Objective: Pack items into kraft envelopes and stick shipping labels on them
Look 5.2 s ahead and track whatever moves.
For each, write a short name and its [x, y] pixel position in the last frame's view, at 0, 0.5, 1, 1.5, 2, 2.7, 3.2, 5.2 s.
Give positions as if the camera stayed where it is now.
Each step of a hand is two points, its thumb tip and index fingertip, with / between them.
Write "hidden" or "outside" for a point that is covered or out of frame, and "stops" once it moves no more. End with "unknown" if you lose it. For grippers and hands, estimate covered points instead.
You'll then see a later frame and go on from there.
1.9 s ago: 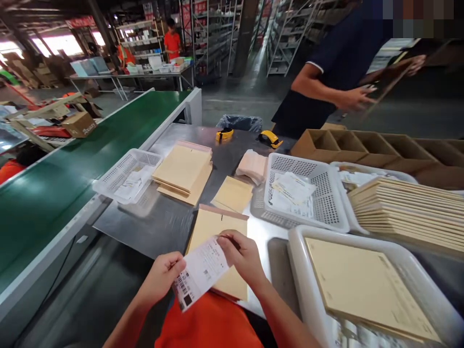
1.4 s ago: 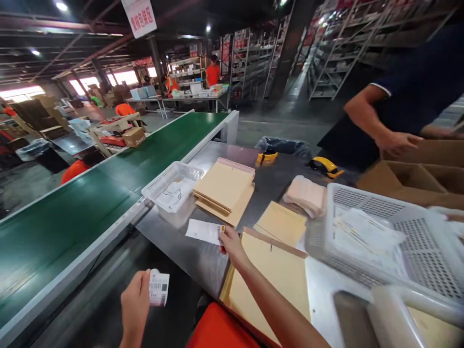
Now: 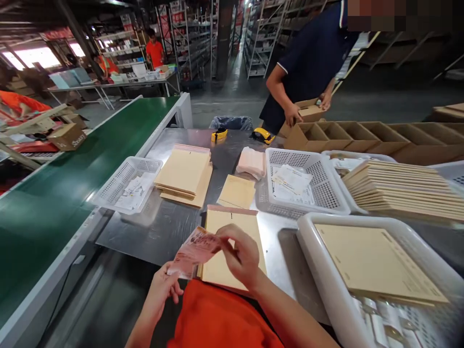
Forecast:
strip of shipping labels: [194, 251] [195, 253] [204, 241] [182, 255] [216, 265] [167, 305] [201, 299] [257, 291]
white shipping label: hidden hidden hidden hidden hidden [258, 235] [233, 253] [422, 301]
left hand: [180, 271]/[181, 268] [172, 275]/[172, 269] [163, 270]/[162, 280] [155, 294]/[152, 270] [216, 267]/[219, 267] [160, 297]/[157, 307] [211, 281]/[212, 285] [261, 263]/[246, 269]
right hand: [221, 239]/[217, 243] [225, 220]/[224, 224] [237, 208]/[243, 209] [207, 230]/[210, 232] [231, 230]/[232, 221] [278, 236]/[267, 236] [227, 269]/[225, 253] [266, 263]/[259, 261]

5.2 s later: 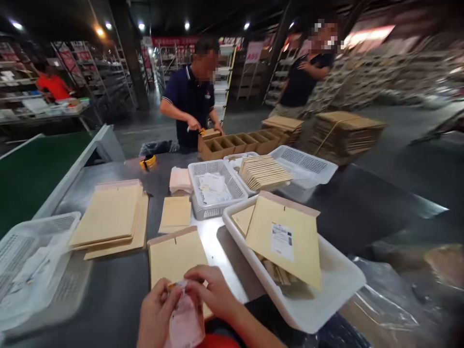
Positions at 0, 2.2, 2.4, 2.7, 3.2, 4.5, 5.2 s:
strip of shipping labels: [184, 317] hidden hidden hidden [104, 311] [172, 331] [126, 292]
kraft padded envelope: [178, 266] [178, 266] [178, 266] [178, 266] [178, 266] [178, 266] [181, 276]
white shipping label: hidden [212, 264] [211, 264] [207, 264] [198, 273] [181, 273] [182, 282]
right hand: [187, 280]/[183, 281] [216, 243]/[214, 240] [215, 245]/[213, 242] [211, 246]/[210, 243] [200, 256]/[199, 253] [173, 291]/[172, 265] [185, 318]/[175, 295]

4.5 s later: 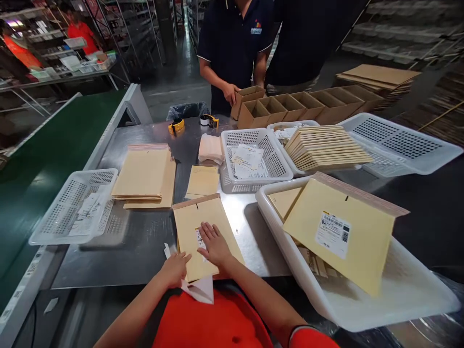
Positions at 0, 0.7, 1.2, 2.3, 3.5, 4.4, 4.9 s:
strip of shipping labels: [194, 284] [157, 248] hidden [213, 276] [175, 293] hidden hidden
kraft padded envelope: [206, 238] [210, 248] [359, 223] [344, 235] [344, 235] [344, 235] hidden
kraft padded envelope: hidden hidden [207, 242] [207, 242] [207, 242] [210, 240] [337, 207]
white shipping label: [204, 240] [205, 248] [338, 222] [335, 234] [335, 234] [335, 234] hidden
white shipping label: hidden hidden hidden hidden [206, 246] [209, 241] [344, 213]
left hand: [178, 286]/[184, 284] [152, 255]/[153, 253] unknown
right hand: [197, 254]/[197, 233] [207, 279]/[199, 258] [352, 263]/[340, 244] [215, 254]/[210, 255] [208, 241]/[204, 232] [202, 265]/[195, 254] [364, 259]/[355, 239]

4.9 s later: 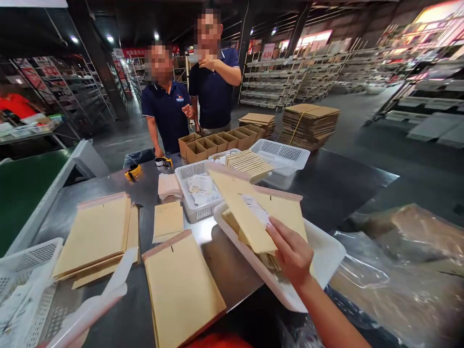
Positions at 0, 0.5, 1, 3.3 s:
strip of shipping labels: hidden [135, 314] [104, 328] outside
kraft padded envelope: [250, 208] [274, 227] stops
white shipping label: [257, 211] [270, 228] stops
right hand: [274, 240]/[263, 227] [204, 296]/[197, 261] [146, 324]/[145, 262] [184, 283]/[177, 275]

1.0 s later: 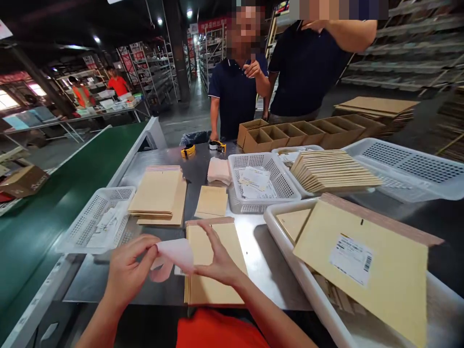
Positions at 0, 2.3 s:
strip of shipping labels: [171, 258] [187, 316]
left hand: [155, 243]/[160, 248] [191, 310]/[196, 308]
right hand: [193, 273]/[198, 228] [218, 262]/[213, 252]

